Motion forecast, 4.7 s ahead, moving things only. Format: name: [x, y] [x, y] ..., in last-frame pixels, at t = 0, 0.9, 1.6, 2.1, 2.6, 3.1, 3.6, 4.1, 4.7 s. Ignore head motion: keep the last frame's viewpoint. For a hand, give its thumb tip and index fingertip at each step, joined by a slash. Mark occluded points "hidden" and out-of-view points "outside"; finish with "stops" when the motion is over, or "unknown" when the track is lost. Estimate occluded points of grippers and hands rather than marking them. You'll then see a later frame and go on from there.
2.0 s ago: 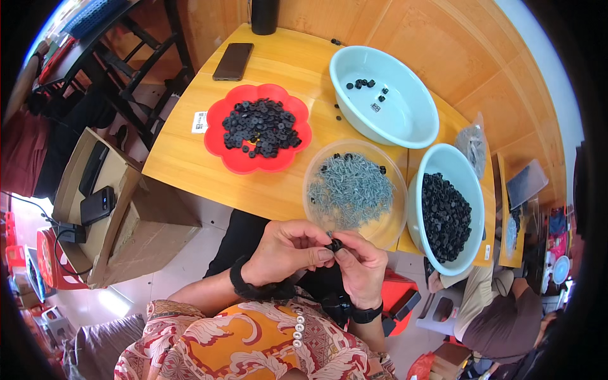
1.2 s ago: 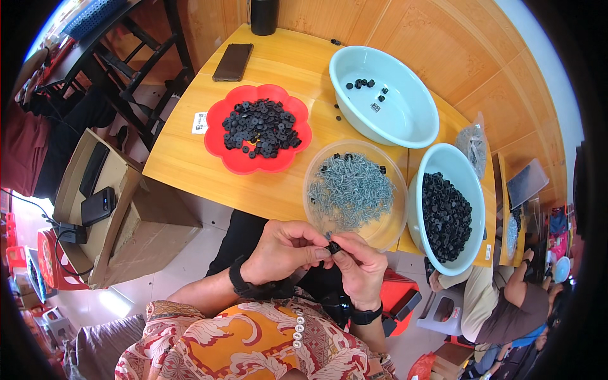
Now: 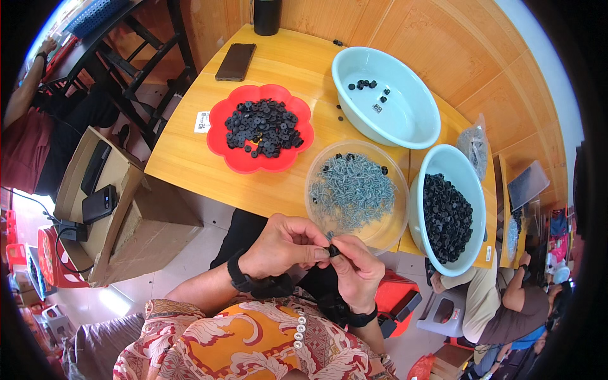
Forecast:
black plastic cap assembly: [333, 251] [333, 253] [331, 248] [336, 245] [336, 245] [335, 237] [333, 235] [339, 228] [449, 143]
left hand: [326, 253]/[326, 247] [325, 253]/[325, 250] [324, 251]/[324, 247] [327, 246]/[328, 239] [330, 247]/[327, 239] [324, 240]/[333, 226] [320, 239]/[331, 228] [325, 236]/[338, 221] [308, 222]/[314, 211]
right hand: [332, 259]/[334, 241] [331, 259]/[333, 244] [331, 254]/[332, 239] [337, 253]/[339, 235] [335, 252]/[340, 234] [333, 248]/[340, 228] [335, 245]/[338, 227] [351, 232]/[344, 227] [460, 159]/[450, 157]

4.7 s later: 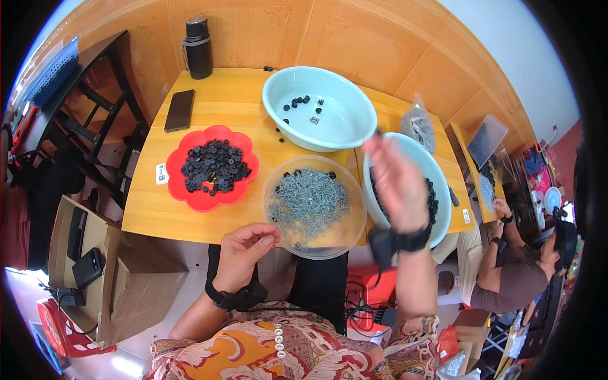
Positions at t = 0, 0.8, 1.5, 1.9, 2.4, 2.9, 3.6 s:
left hand: [271, 240]/[274, 228] [292, 240]/[293, 231] [307, 234]/[316, 224] [311, 240]/[310, 233] [308, 231]/[308, 228] [300, 231]/[305, 225] [306, 238]/[308, 235]
right hand: [393, 144]/[383, 145] [418, 231]/[417, 227] [397, 225]/[394, 216] [396, 223]/[391, 217] [397, 222]/[392, 219] [391, 221]/[388, 218] [408, 221]/[403, 217]

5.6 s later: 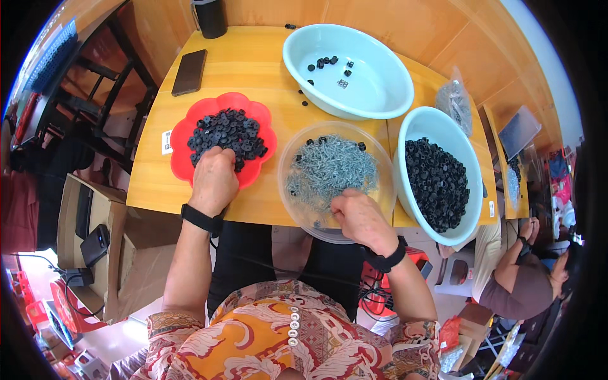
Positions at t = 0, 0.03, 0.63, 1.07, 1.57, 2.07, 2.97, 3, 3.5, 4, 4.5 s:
small black plastic disc: hidden hidden hidden [279, 193] [303, 209] [307, 212] [278, 198] [281, 197] [304, 219] [302, 223] [302, 225]
small silver nail: hidden hidden hidden [353, 204] [319, 216] [313, 212] [277, 196] [279, 196] [302, 218] [301, 221] [301, 224]
left hand: [228, 164]/[232, 163] [228, 164]/[232, 162] [225, 157]/[228, 150] [267, 194]/[274, 184] [292, 209]/[305, 198] [292, 209]/[309, 203] [272, 201]/[281, 191] [271, 201]/[279, 191] [297, 220]/[300, 212] [296, 223]/[297, 217] [295, 226]/[299, 218]
right hand: [342, 216]/[341, 214] [342, 215]/[341, 212] [352, 211]/[344, 203] [343, 207]/[338, 204] [327, 219]/[326, 211] [319, 217]/[322, 211] [386, 223]/[389, 209] [392, 227]/[395, 216] [431, 187]/[431, 178] [414, 178]/[412, 172] [411, 192]/[408, 179]

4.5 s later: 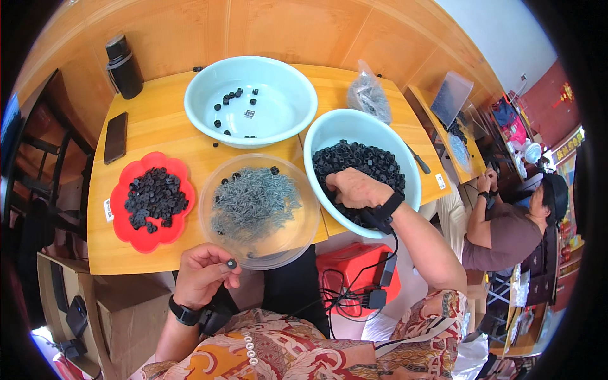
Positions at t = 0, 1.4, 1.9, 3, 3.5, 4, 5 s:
small black plastic disc: [232, 264] [230, 253] [228, 250] [233, 258] [234, 257] [230, 263] [238, 265]
small silver nail: [231, 263] [230, 251] [227, 250] [240, 257] [239, 257] [236, 262] hidden
black plastic cap: hidden [236, 257] [235, 256] [251, 255] [244, 257] stops
left hand: [226, 266]/[227, 258] [227, 260]/[231, 247] [231, 259]/[228, 242] [234, 265]/[232, 254] [235, 266]/[235, 253] [232, 272]/[229, 257] [237, 276]/[237, 264]
right hand: [340, 200]/[334, 189] [240, 264]/[236, 249] [240, 264]/[236, 248] [253, 263]/[249, 248] [247, 266]/[243, 248] [248, 268]/[245, 251] [258, 262]/[246, 247]

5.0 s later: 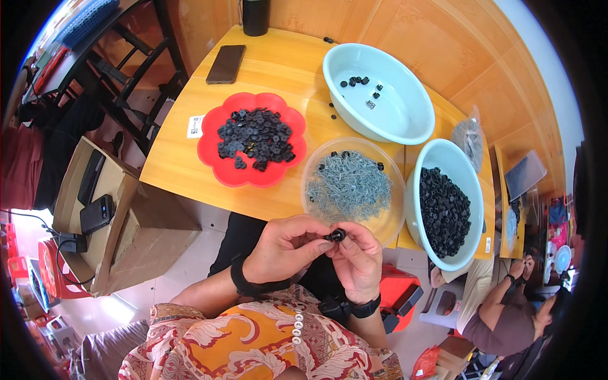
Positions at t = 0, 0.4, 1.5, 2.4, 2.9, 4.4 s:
left hand: [325, 246]/[333, 235] [326, 244]/[331, 233] [326, 242]/[325, 235] [323, 251]/[322, 245] [326, 250]/[326, 244] [332, 248]/[335, 226]
right hand: [348, 242]/[342, 223] [347, 240]/[342, 222] [338, 241]/[336, 224] [334, 251]/[334, 235] [334, 253]/[336, 237] [340, 246]/[338, 231]

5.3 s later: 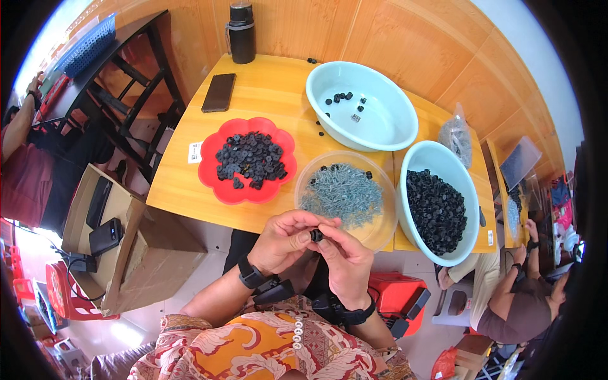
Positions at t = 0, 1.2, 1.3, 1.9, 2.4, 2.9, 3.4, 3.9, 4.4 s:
black plastic cap: [316, 235] [368, 106] stops
small black plastic disc: hidden hidden hidden hidden hidden hidden [255, 180] [307, 218] [333, 240]
left hand: [308, 238]/[318, 223] [234, 185]/[234, 180] [239, 184]/[239, 180] [257, 186]/[257, 182] [249, 188]/[253, 181] [252, 187]/[257, 181] [249, 180]/[254, 174] [289, 219]/[295, 208] [321, 230]/[328, 225]
right hand: [325, 243]/[321, 228] [390, 188]/[385, 176] [394, 207]/[387, 197] [430, 238]/[433, 227] [429, 243]/[432, 236] [434, 245]/[436, 236] [361, 235]/[357, 230] [353, 234]/[350, 231] [370, 225]/[372, 223]

